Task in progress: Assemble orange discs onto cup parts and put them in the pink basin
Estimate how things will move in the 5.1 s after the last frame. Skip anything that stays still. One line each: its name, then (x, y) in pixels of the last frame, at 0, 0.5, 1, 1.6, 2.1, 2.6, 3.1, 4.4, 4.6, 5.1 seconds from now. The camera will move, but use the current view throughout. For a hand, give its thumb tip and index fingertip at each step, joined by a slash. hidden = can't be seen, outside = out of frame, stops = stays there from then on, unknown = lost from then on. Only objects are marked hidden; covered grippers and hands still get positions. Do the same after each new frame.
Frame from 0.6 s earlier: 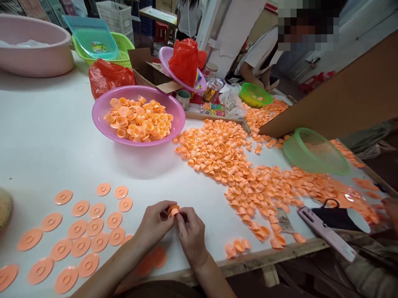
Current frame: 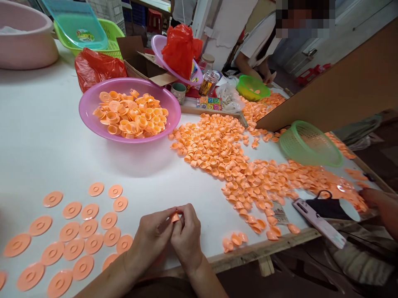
orange disc: (157, 254) (157, 254) (167, 234) (171, 204) (168, 207) (170, 202) (168, 202) hidden hidden hidden
orange cup part: hidden hidden (208, 179) (175, 204) (174, 207) (171, 202) (169, 202) hidden hidden hidden
orange cup part: hidden hidden (175, 192) (175, 192) (175, 192) (175, 192) (175, 192) (171, 191) (177, 193) (175, 200)
orange disc: (115, 191) (115, 191) (115, 191) (115, 191) (115, 191) (115, 191) (115, 191) (120, 188) (164, 195) (172, 201)
left hand: (173, 220)/(181, 208) (141, 113)/(133, 98) (163, 230)/(169, 235) (169, 207)/(170, 206) (169, 208)/(168, 209) (165, 204)/(165, 208) (164, 203)/(163, 209) (113, 190)/(120, 190) (153, 192)/(156, 198) (171, 199)/(175, 204)
right hand: (181, 218)/(176, 215) (219, 172)/(215, 167) (214, 177)/(208, 175) (178, 207)/(178, 205) (176, 207)/(175, 208) (173, 204)/(174, 209) (173, 201)/(171, 209) (173, 188)/(173, 190) (179, 189)/(179, 191) (180, 197)/(180, 201)

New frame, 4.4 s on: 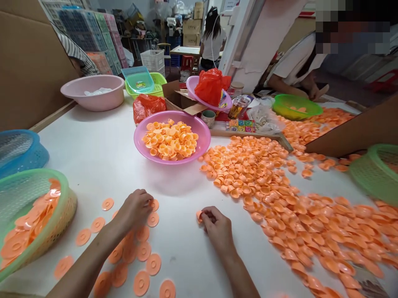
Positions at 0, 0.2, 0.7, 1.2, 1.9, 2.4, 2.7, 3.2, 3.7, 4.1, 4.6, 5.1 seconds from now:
orange cup part: (200, 216) (206, 220) (204, 228) (204, 220) hidden hidden hidden hidden hidden hidden hidden hidden
orange disc: (154, 204) (192, 219) (200, 227) (202, 219) hidden hidden hidden hidden hidden hidden hidden hidden
orange disc: (152, 219) (152, 219) (152, 219) (152, 219) (152, 219) (198, 230) (196, 231) (198, 224) hidden hidden hidden hidden
orange cup part: hidden hidden hidden hidden (232, 201) (206, 235) (199, 231) (199, 225) hidden hidden hidden hidden
orange disc: (136, 201) (136, 201) (136, 201) (136, 201) (136, 201) (136, 201) (136, 201) (136, 201) (136, 201) (157, 206) (199, 229) (198, 225)
orange cup part: hidden hidden hidden hidden hidden hidden hidden hidden hidden (219, 205) (203, 231) (201, 226)
left hand: (148, 205)/(153, 206) (182, 214)/(184, 221) (199, 226)/(203, 232) (200, 225)/(198, 231) (153, 197)/(156, 194) (197, 233)/(202, 231) (194, 232)/(200, 233) (196, 228)/(194, 236) (170, 154)/(170, 152) (153, 209)/(158, 210) (198, 232)/(202, 230) (197, 227)/(199, 233)
right hand: (202, 213)/(201, 216) (208, 216)/(208, 219) (208, 225)/(208, 230) (207, 225)/(206, 231) (234, 199)/(234, 201) (208, 231)/(208, 234) (203, 229)/(203, 235) (203, 228)/(202, 237) (225, 192)/(218, 187) (221, 203)/(218, 201) (207, 228)/(206, 233) (205, 229)/(204, 234)

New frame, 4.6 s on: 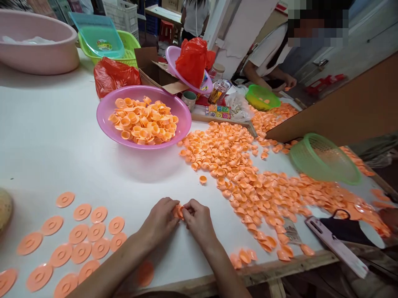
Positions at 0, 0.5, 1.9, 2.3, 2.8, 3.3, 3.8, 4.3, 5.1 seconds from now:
orange disc: (116, 225) (116, 225) (122, 222) (178, 213) (177, 210) (174, 209) hidden hidden hidden
orange cup part: (203, 180) (203, 180) (201, 184) (186, 214) (180, 211) (176, 211) hidden hidden hidden
orange disc: (118, 242) (118, 242) (118, 242) (118, 242) (118, 242) (118, 242) (118, 242) (165, 216) (172, 213)
orange cup part: hidden hidden hidden hidden hidden hidden hidden (210, 197) (179, 213)
left hand: (176, 213)/(180, 211) (176, 209)/(177, 215) (107, 218)/(114, 221) (170, 209)/(172, 216) (175, 210)/(178, 215) (172, 211)/(171, 219) (138, 172)/(141, 170) (156, 214)/(160, 215) (167, 217)/(172, 212)
right hand: (185, 209)/(184, 213) (183, 210)/(182, 215) (203, 181)/(201, 178) (188, 211)/(187, 212) (182, 213)/(181, 219) (182, 209)/(179, 215) (212, 190)/(211, 191) (209, 198)/(207, 187) (182, 212)/(180, 209)

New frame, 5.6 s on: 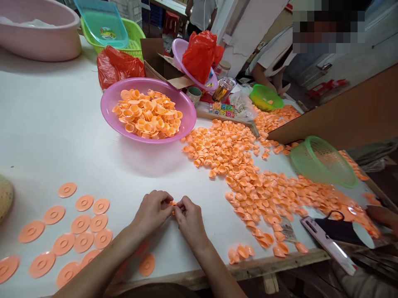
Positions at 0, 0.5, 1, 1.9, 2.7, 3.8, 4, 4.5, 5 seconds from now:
orange disc: (172, 204) (173, 181) hidden hidden hidden hidden hidden hidden hidden
orange cup part: (174, 204) (175, 182) hidden hidden hidden hidden hidden hidden hidden
orange disc: (101, 206) (101, 206) (108, 204) (173, 205) (169, 137) hidden hidden hidden hidden
orange cup part: hidden hidden (204, 194) (177, 205) (171, 139) hidden hidden hidden hidden
orange disc: (98, 223) (98, 223) (98, 223) (98, 223) hidden (174, 210) (172, 211) (173, 207) (172, 206)
orange cup part: hidden hidden hidden hidden hidden (189, 211) (184, 214) (175, 207) (174, 206)
left hand: (172, 206)/(173, 204) (171, 175)/(172, 176) (100, 202)/(102, 204) (175, 208)/(179, 205) (169, 140)/(165, 140) (172, 216)/(172, 223) (167, 214)/(172, 207) (170, 208)/(175, 205) (166, 209)/(166, 216)
right hand: (178, 205)/(179, 211) (200, 185)/(198, 187) (205, 192)/(204, 192) (182, 208)/(182, 212) (222, 169)/(221, 163) (191, 210)/(190, 212) (185, 213)/(184, 214) (179, 208)/(179, 214) (176, 206)/(177, 215)

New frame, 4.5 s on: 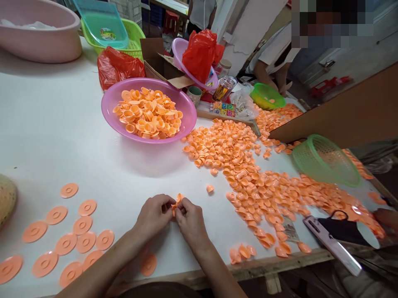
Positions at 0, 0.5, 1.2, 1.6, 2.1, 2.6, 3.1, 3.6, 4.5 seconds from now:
orange cup part: (180, 198) (180, 198) (187, 216) (188, 223) (182, 212) (171, 206) (169, 207) hidden hidden
orange cup part: (210, 190) (210, 190) (210, 190) (210, 190) (210, 190) (210, 190) (210, 190) (193, 217) (175, 215)
orange disc: hidden hidden (139, 261) (143, 262) (171, 213) (168, 206) (169, 208) hidden hidden
orange disc: (148, 264) (148, 264) (148, 264) (148, 264) (148, 264) (148, 264) (148, 264) (148, 264) (171, 213)
left hand: (170, 209)/(176, 206) (167, 209)/(166, 216) (129, 244)/(138, 247) (142, 250)/(149, 251) (167, 211)/(171, 206) (169, 207)/(170, 208) (163, 199)/(161, 206) (174, 210)/(179, 202) (170, 220)/(169, 225)
right hand: (179, 209)/(180, 214) (177, 207)/(177, 216) (190, 211)/(190, 216) (190, 219)/(190, 223) (185, 209)/(185, 212) (176, 208)/(177, 213) (187, 200)/(181, 201) (196, 212)/(196, 214) (176, 217)/(174, 225)

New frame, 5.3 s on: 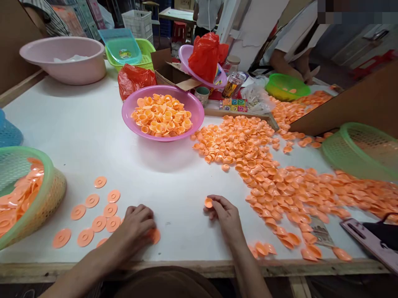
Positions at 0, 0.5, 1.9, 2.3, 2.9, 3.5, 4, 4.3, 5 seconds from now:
orange disc: (154, 236) (189, 209) hidden hidden hidden hidden hidden hidden hidden
orange cup part: (208, 203) (200, 209) hidden hidden hidden hidden hidden hidden hidden
orange disc: (127, 223) (127, 223) (127, 223) (126, 223) (188, 206) (185, 203) (183, 172) hidden hidden
orange cup part: hidden hidden hidden (216, 190) (199, 209) (187, 204) (185, 173) hidden hidden
orange cup part: hidden hidden hidden hidden hidden hidden hidden (224, 161) (227, 192)
bunch of orange discs: (99, 215) (99, 215) (99, 215) (99, 215) (99, 215) (99, 215) (99, 215) (99, 215) (177, 201)
left hand: (148, 230)/(155, 231) (185, 212)/(187, 205) (174, 128)/(172, 127) (127, 222)/(131, 220) (184, 210)/(187, 201) (184, 204)/(186, 205) (179, 168)/(179, 172) (144, 168)/(143, 156) (196, 227)/(196, 196)
right hand: (212, 199)/(208, 198) (203, 203)/(198, 204) (224, 170)/(225, 166) (219, 186)/(217, 186) (200, 205)/(195, 204) (189, 203)/(191, 208) (211, 172)/(208, 173) (219, 162)/(222, 165) (230, 190)/(228, 193)

